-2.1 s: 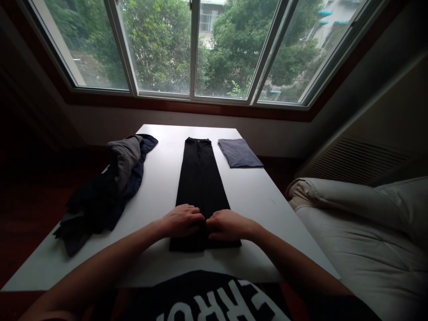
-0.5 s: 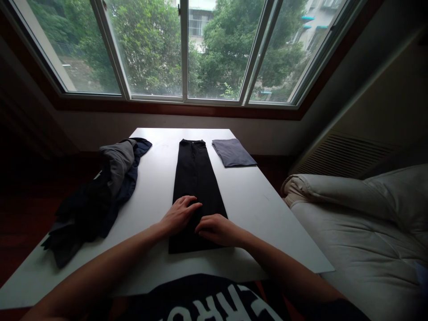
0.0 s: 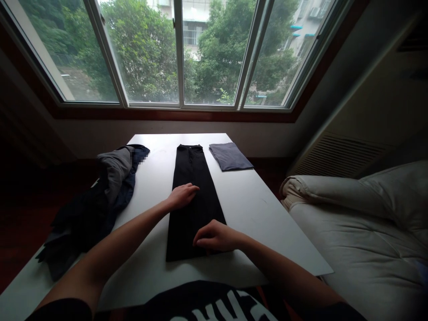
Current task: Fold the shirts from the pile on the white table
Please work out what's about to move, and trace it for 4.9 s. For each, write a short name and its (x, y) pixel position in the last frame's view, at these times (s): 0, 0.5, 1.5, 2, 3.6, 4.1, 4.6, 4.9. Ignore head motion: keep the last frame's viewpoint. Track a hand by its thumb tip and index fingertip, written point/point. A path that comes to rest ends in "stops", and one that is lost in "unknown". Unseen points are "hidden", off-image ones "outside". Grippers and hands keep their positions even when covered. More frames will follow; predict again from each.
black shirt: (194, 196) (195, 195) (195, 196) (195, 196) (194, 217) (193, 199) stops
left hand: (195, 193)/(200, 189) (193, 172)/(194, 169) (197, 185)/(197, 176) (169, 223)/(184, 216) unknown
right hand: (197, 246)/(194, 248) (200, 244)/(197, 247) (199, 252)/(198, 250) (233, 229)/(218, 217) (228, 189)/(216, 200) (208, 167)/(210, 165) (195, 185)/(195, 177) (190, 178)/(189, 172)

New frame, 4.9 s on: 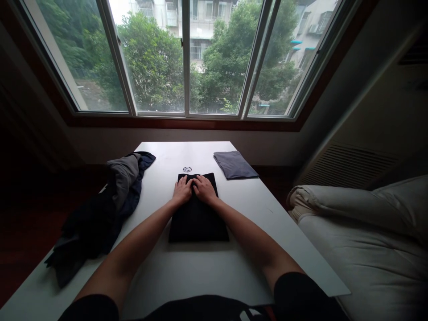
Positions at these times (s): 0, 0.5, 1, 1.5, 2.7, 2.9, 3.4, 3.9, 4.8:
right hand: (195, 186)/(194, 180) (202, 184)/(205, 177) (208, 185)/(207, 179) (200, 191)/(198, 183) unknown

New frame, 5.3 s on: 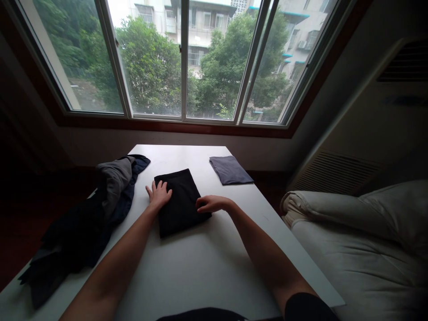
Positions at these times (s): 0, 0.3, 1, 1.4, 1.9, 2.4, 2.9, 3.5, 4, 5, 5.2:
black shirt: (181, 202) (182, 198) (181, 204) (182, 203) (183, 207) (181, 205) (180, 203) (178, 207) (179, 204) (233, 144) (242, 123)
left hand: (172, 189)/(168, 183) (188, 215)/(191, 203) (166, 242)/(170, 232) (173, 243)/(175, 228) (179, 246)/(180, 239) (169, 237)/(172, 231) (166, 236)/(171, 225) (160, 240)/(170, 229) (158, 227)/(163, 224) unknown
right hand: (199, 212)/(197, 209) (202, 216)/(201, 208) (215, 222)/(207, 215) (213, 221)/(206, 215) (209, 229)/(204, 222) (210, 223)/(205, 219) (210, 226)/(201, 221) (209, 236)/(197, 228) (207, 223)/(202, 221) (263, 105)/(255, 117) (264, 113)/(261, 118)

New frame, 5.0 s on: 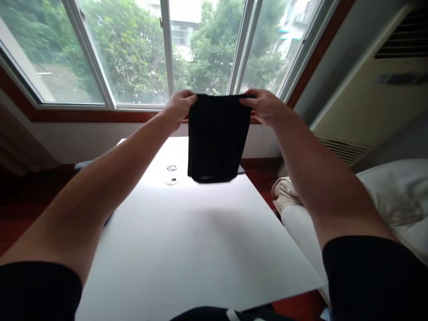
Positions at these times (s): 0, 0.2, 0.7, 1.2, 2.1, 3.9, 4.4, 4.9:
black shirt: (217, 137) (225, 113) (226, 150) (212, 159) (194, 159) stops
gray printed T-shirt: (99, 180) (99, 180) (99, 180) (99, 180) (126, 162) hidden hidden (176, 198)
bunch of navy and black clothes: (66, 232) (66, 232) (66, 232) (66, 232) (69, 212) (88, 205) (63, 206) (63, 206)
right hand: (249, 90)/(241, 105) (251, 100)/(249, 106) (239, 164)/(240, 167) (213, 173)/(216, 168) (198, 175)/(198, 174) unknown

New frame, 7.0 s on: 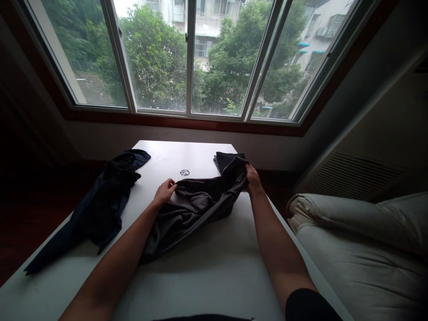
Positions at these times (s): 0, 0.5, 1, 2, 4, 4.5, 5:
gray printed T-shirt: (193, 207) (186, 207) (184, 212) (190, 213) hidden (179, 234) (180, 237)
left hand: (176, 185)/(175, 186) (128, 173)/(127, 170) (143, 167)/(138, 169) (136, 186)/(133, 180) unknown
right hand: (245, 162)/(243, 163) (244, 170)/(243, 171) (208, 186)/(212, 180) (264, 186)/(264, 185) unknown

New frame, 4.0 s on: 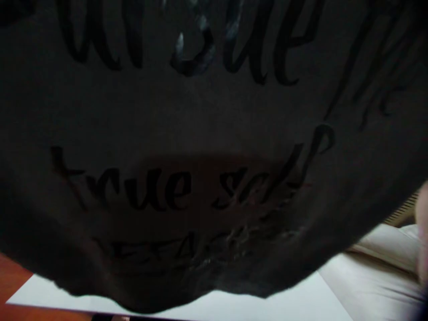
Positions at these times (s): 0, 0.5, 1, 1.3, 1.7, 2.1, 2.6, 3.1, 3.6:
gray printed T-shirt: hidden (187, 235) (185, 249) (185, 247) (185, 246) (184, 236) (186, 227) (186, 226) (184, 219)

